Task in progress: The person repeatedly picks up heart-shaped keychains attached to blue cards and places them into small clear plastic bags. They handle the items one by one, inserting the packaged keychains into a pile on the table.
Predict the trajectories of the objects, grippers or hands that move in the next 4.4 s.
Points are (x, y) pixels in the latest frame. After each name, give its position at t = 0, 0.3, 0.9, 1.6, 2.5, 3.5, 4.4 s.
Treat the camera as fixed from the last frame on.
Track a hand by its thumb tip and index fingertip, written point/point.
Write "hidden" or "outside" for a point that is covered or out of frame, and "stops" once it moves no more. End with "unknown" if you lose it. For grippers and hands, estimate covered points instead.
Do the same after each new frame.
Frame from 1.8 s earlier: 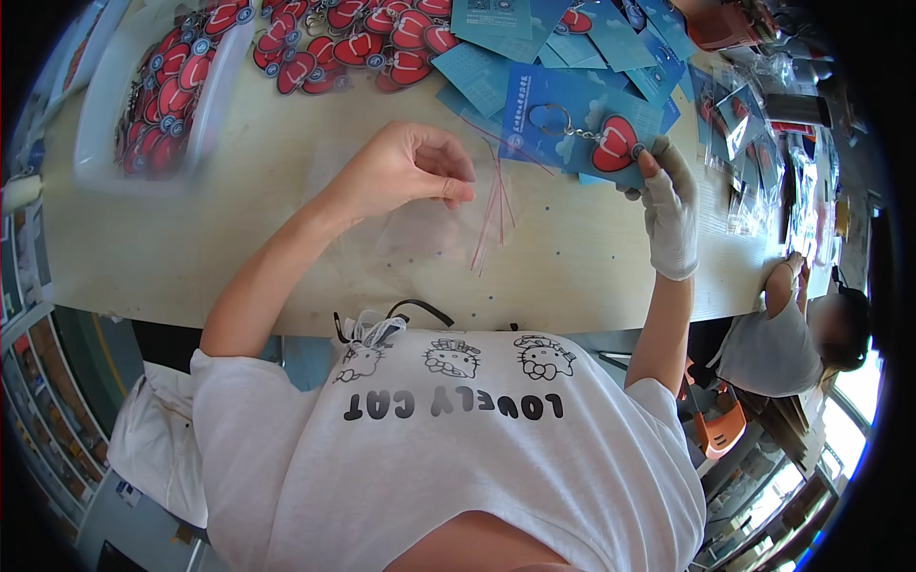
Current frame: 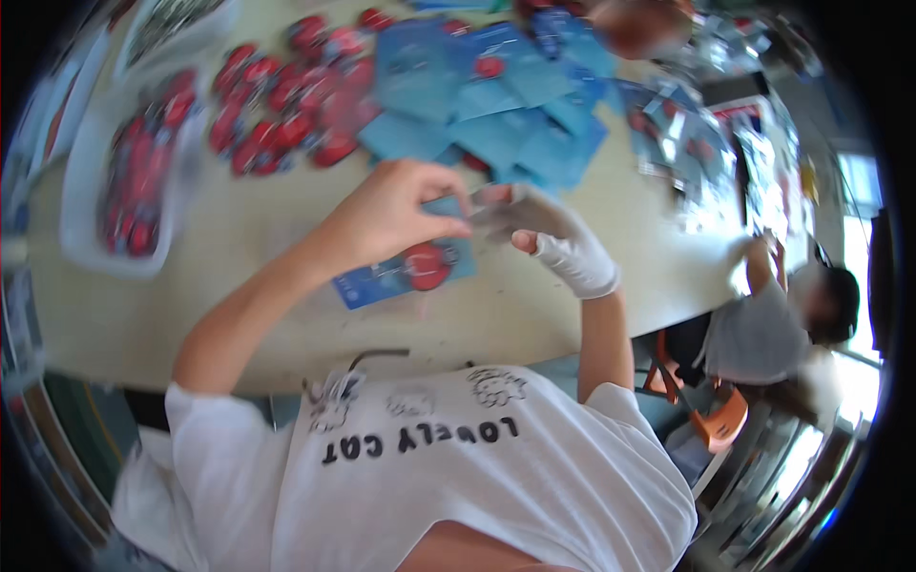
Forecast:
blue card with heart keychain: (405, 260) (546, 176) (656, 123) (656, 123) (656, 123) hidden hidden
blue card with heart keychain: hidden (613, 43) (542, 53) (540, 81) (450, 132) (504, 149) (504, 178)
small clear plastic bag: (405, 260) (546, 176) (656, 123) (656, 123) (656, 123) hidden hidden
left hand: (469, 234)/(465, 217) (553, 173)/(561, 122) (465, 122)/(463, 112) (526, 121)/(516, 108) (445, 128)/(444, 126) (381, 237)/(375, 220) (392, 234)/(391, 217)
right hand: (522, 247)/(494, 210) (607, 216)/(601, 198) (563, 83)/(572, 68) (558, 137)/(550, 104) (509, 165)/(518, 133) (546, 182)/(539, 176) (560, 197)/(546, 196)

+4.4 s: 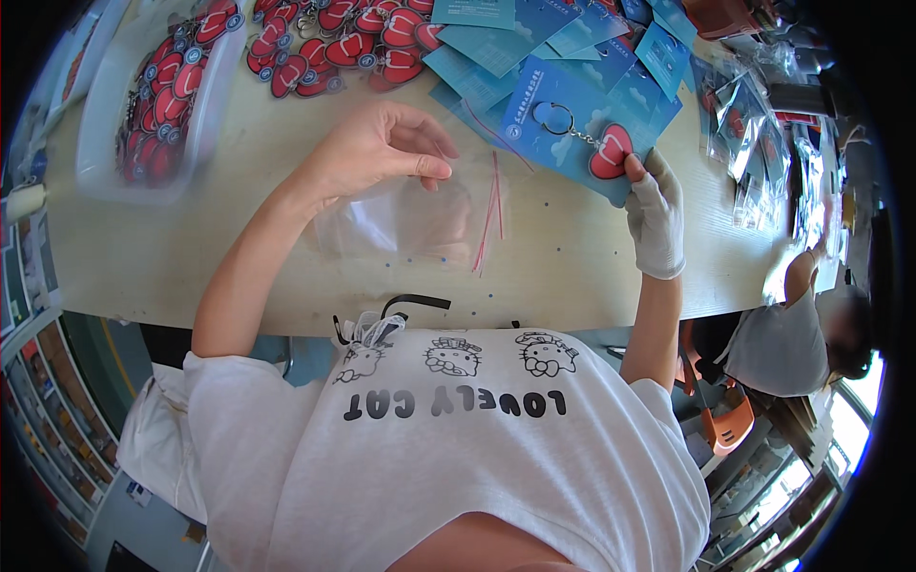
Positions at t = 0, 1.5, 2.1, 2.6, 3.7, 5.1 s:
blue card with heart keychain: (580, 126) (509, 178) (704, 107) stops
blue card with heart keychain: (663, 59) (663, 59) (661, 57) (724, 59) (646, 86) (566, 135)
small clear plastic bag: (415, 193) (513, 177) (704, 110) stops
left hand: (447, 173)/(446, 154) (555, 174)/(564, 132) (592, 128)/(605, 109) (683, 58)/(658, 38) (427, 195)/(423, 145) (426, 150)/(422, 145)
right hand: (631, 157)/(614, 154) (591, 179)/(581, 157) (675, 73)/(679, 90) (696, 86)/(714, 79) (656, 139)/(655, 119) (628, 163)/(613, 126)

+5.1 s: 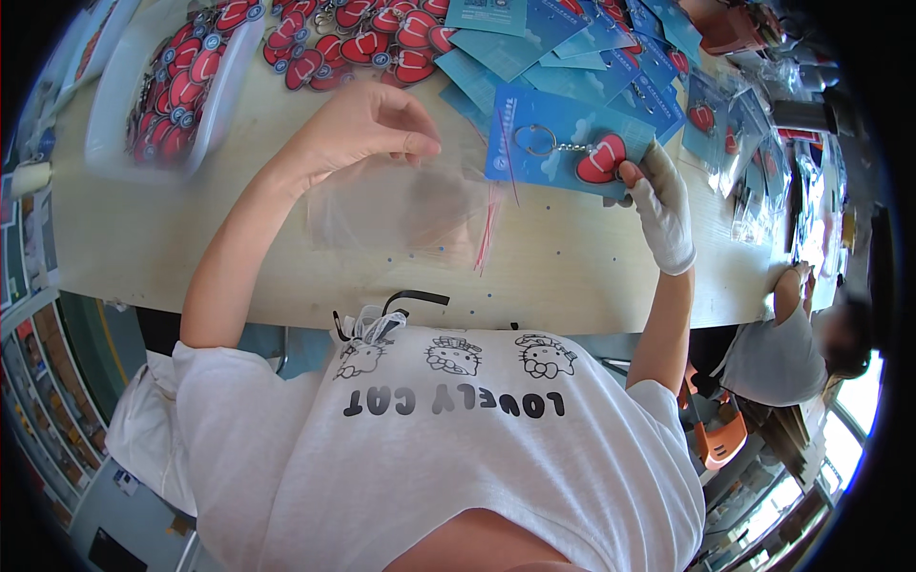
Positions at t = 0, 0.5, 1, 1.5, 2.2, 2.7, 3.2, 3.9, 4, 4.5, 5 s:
blue card with heart keychain: (570, 140) (518, 159) (467, 211) (463, 196) (698, 134) (705, 116) stops
blue card with heart keychain: (632, 116) (632, 116) (632, 116) (632, 116) (632, 116) (639, 119) (725, 134) (619, 67) (613, 60) (591, 44) (572, 46)
small clear plastic bag: (412, 193) (433, 184) (460, 214) (462, 196) (700, 134) (705, 119) stops
left hand: (434, 148)/(430, 144) (477, 162)/(471, 152) (490, 205)/(498, 150) (518, 191)/(526, 147) (609, 80)/(621, 16) (566, 131)/(585, 103) (694, 123)/(683, 106) (596, 73)/(600, 65) (587, 70)/(593, 61) (569, 71)/(586, 62) (570, 82)/(570, 56)
right hand: (629, 170)/(616, 134) (590, 170)/(573, 137) (550, 176)/(541, 143) (558, 184)/(539, 152) (723, 199)/(713, 185) (647, 147)/(646, 143) (728, 168)/(728, 144) (612, 144)/(616, 112) (613, 138)/(671, 121) (611, 116)/(644, 107) (606, 139)/(627, 114)

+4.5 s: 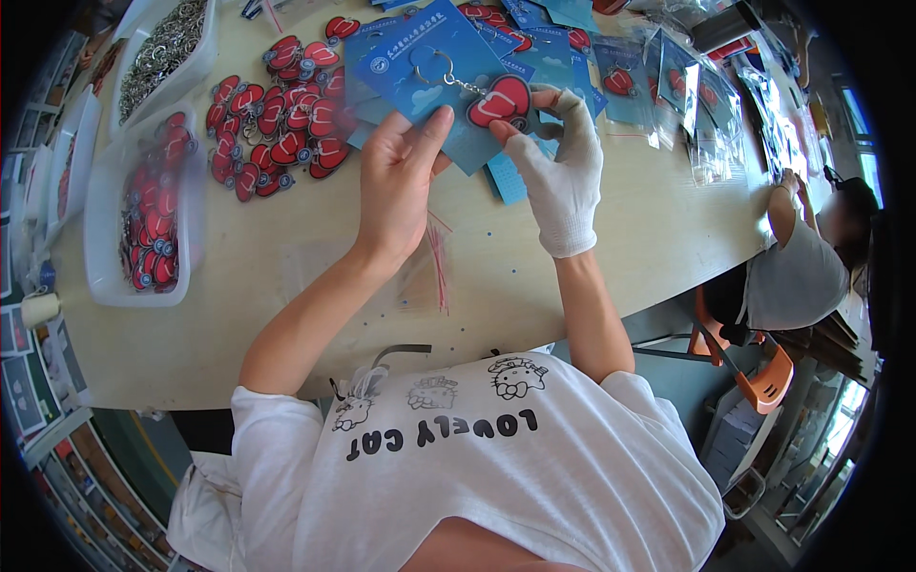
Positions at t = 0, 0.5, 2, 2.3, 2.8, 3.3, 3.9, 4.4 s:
blue card with heart keychain: (441, 83) (422, 95) (480, 195) (426, 220) (415, 267) (419, 269) (657, 82) (668, 73)
small clear plastic bag: hidden hidden (370, 254) (385, 250) (417, 268) (423, 267) (657, 82) (668, 76)
left hand: (443, 112)/(458, 94) (447, 121)/(441, 96) (404, 224)/(394, 219) (425, 225)/(413, 222) (454, 231)/(453, 218) (471, 242)/(473, 211) (450, 126)/(437, 62) (487, 148)/(490, 138)
right hand: (504, 131)/(533, 107) (504, 156)/(513, 124) (540, 170)/(525, 160) (492, 194)/(472, 180) (499, 205)/(486, 199) (502, 221)/(495, 216) (703, 139)/(694, 130) (574, 74)/(581, 67)

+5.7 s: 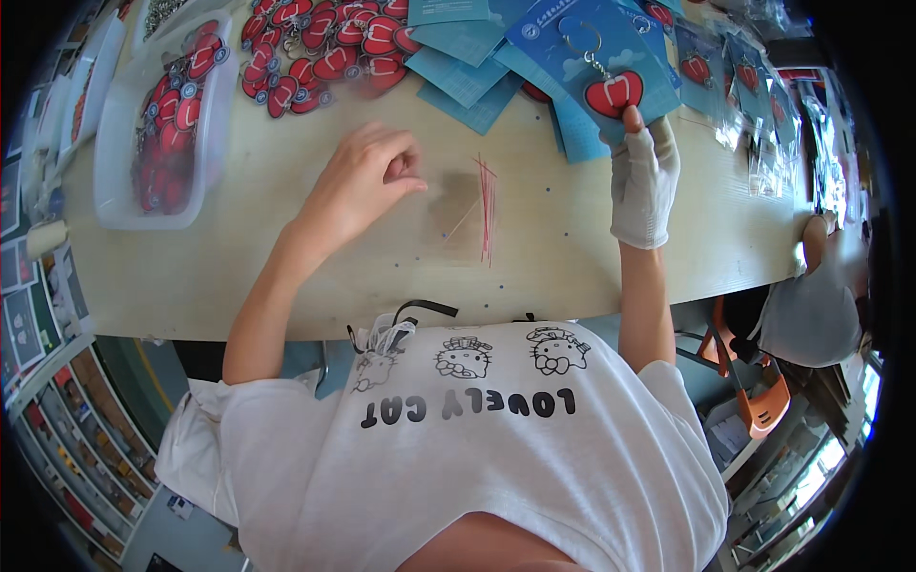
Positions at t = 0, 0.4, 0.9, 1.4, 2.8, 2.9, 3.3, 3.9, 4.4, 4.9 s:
blue card with heart keychain: (594, 60) (543, 98) (573, 89) (582, 95) (493, 220) (485, 208) (756, 86) (725, 68) stops
blue card with heart keychain: hidden (626, 41) (626, 41) (626, 41) (626, 41) (626, 41) (626, 41) (711, 35) (648, 53) (528, 42)
small clear plastic bag: (415, 207) (401, 191) (426, 183) (435, 187) (494, 220) (485, 208) (756, 89) (725, 71) stops
left hand: (419, 181)/(407, 156) (442, 176)/(435, 161) (465, 185)/(463, 175) (480, 172)/(466, 178) (530, 197)/(528, 182) (534, 195)/(530, 177) (560, 43)/outside (559, 72)/(566, 66) (625, 41)/(621, 36) (537, 44)/(532, 15)
right hand: (632, 115)/(628, 90) (604, 129)/(594, 107) (637, 106)/(617, 98) (647, 112)/(628, 97) (583, 189)/(567, 167) (588, 188)/(569, 161) (753, 143)/(746, 137) (698, 68)/(705, 54) (649, 90)/(616, 58) (592, 95)/(565, 81)

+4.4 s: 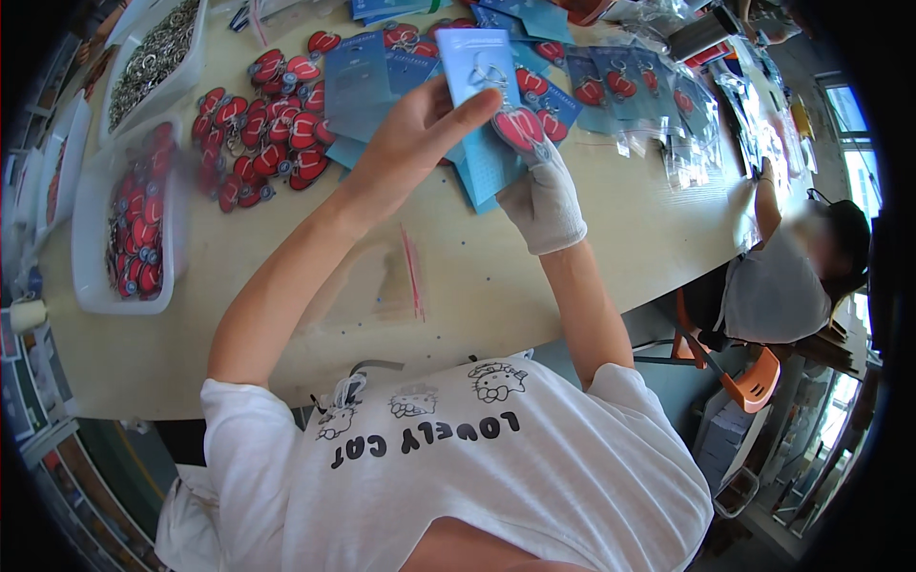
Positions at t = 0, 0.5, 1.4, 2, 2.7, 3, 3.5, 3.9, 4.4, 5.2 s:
blue card with heart keychain: (487, 109) (402, 126) (391, 138) (380, 150) (356, 159) (361, 155) (358, 153) (353, 155) (405, 140) (414, 173)
small clear plastic bag: hidden hidden hidden hidden hidden hidden hidden hidden (353, 286) (337, 272)
left hand: (488, 97)/(494, 91) (419, 121)/(415, 94) (367, 223)/(354, 184) (368, 271)/(355, 217) (377, 183)/(402, 179) (364, 174)/(395, 167) (349, 167)/(389, 162) (392, 182)/(398, 168) (353, 267)/(341, 219) (344, 246)/(336, 244)
right hand: (530, 131)/(502, 109) (482, 150)/(460, 144) (459, 178)/(450, 159) (447, 188)/(437, 167) (421, 211)/(446, 153) (431, 200)/(451, 163) (452, 200)/(460, 178) (448, 185)/(461, 160) (485, 172)/(479, 174) (512, 182)/(506, 175)

